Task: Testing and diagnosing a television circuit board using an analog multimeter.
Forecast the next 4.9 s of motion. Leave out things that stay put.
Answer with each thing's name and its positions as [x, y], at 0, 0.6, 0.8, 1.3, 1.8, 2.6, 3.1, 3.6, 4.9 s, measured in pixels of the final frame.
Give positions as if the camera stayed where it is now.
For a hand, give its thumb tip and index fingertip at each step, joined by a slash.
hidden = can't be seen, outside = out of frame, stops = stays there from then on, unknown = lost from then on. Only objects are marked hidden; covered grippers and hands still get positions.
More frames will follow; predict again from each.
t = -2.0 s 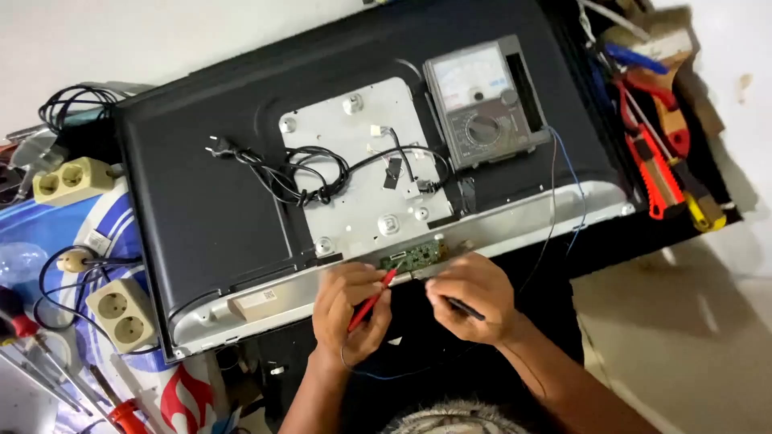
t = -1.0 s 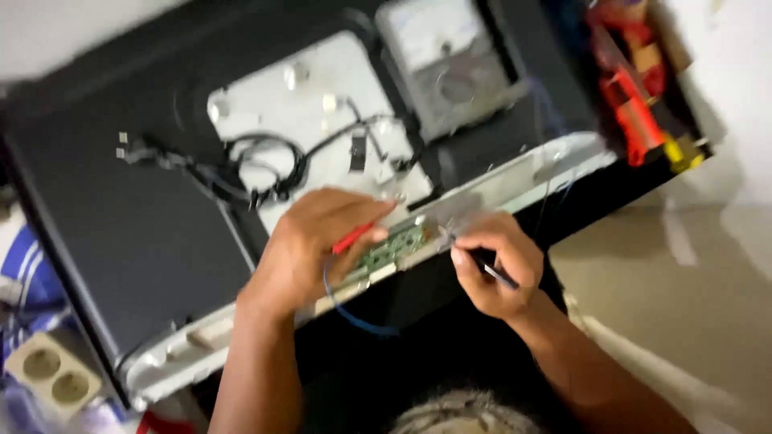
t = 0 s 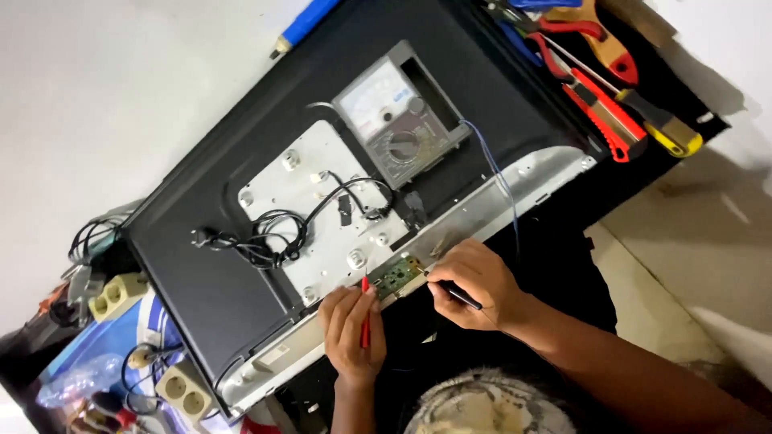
black multimeter probe: [457, 293] [442, 291] [436, 290] [438, 291] [442, 290] [427, 291] [432, 292] [437, 291] [437, 289]
left hand: [375, 303]/[374, 293] [391, 303]/[383, 287] [386, 302]/[382, 288] [376, 306]/[376, 297] [381, 303]/[380, 292] stops
right hand: [431, 286]/[434, 284] [414, 285]/[412, 279] [411, 287]/[410, 281] [417, 286]/[417, 280] [418, 284]/[419, 281] [400, 284]/[404, 271] [404, 285]/[407, 285] [409, 284]/[412, 283] [410, 284]/[408, 279]

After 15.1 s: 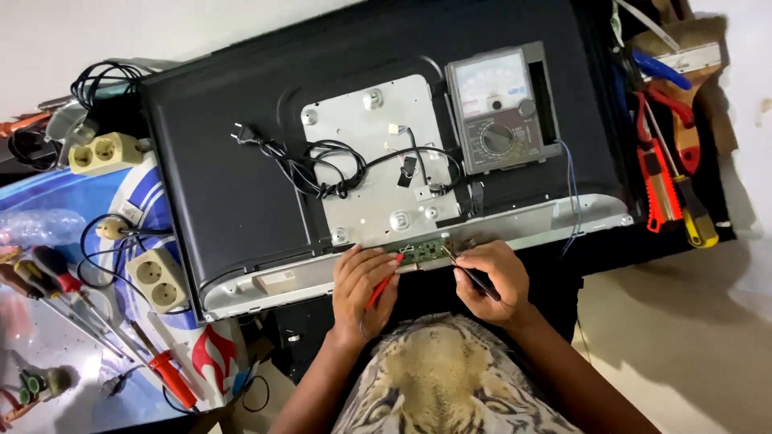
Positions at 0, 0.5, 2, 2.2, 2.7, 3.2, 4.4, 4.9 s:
red multimeter probe: [382, 285] [386, 280] [414, 251] [407, 248] [406, 246] [408, 246] [407, 246] [399, 264]
black multimeter probe: [476, 278] [480, 282] [482, 285] [483, 285] [466, 288] [462, 288] [476, 286] [489, 279]
left hand: [400, 274]/[398, 265] [402, 273]/[403, 260] [430, 267]/[430, 262] [430, 265]/[425, 260] [430, 266]/[423, 258] [431, 266]/[423, 259] [418, 256]/[423, 256] [410, 262]/[416, 244]
right hand: [454, 271]/[455, 263] [457, 271]/[457, 267] [456, 273]/[457, 272] [459, 271]/[454, 268] [440, 272]/[437, 265] [439, 265]/[435, 264] [446, 265]/[447, 268] [470, 274]/[460, 255]

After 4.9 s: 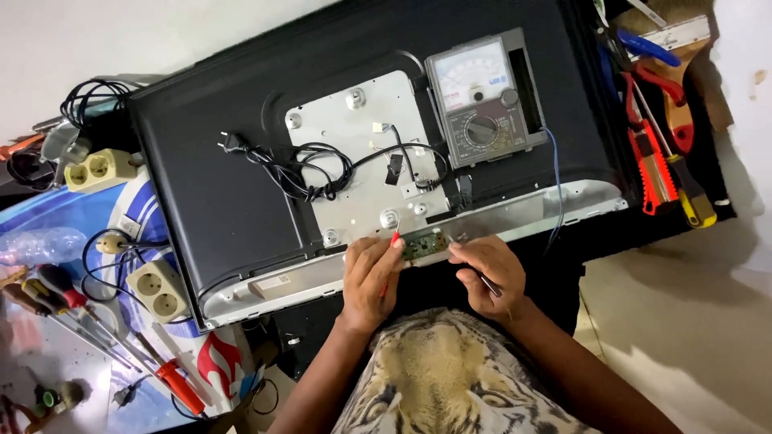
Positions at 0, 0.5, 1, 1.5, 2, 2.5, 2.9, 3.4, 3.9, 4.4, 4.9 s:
red multimeter probe: [390, 263] [387, 276] stops
left hand: [401, 260]/[404, 242] [411, 264]/[408, 249] [402, 264]/[400, 262] stops
right hand: [461, 269]/[450, 251] [450, 264]/[449, 254] stops

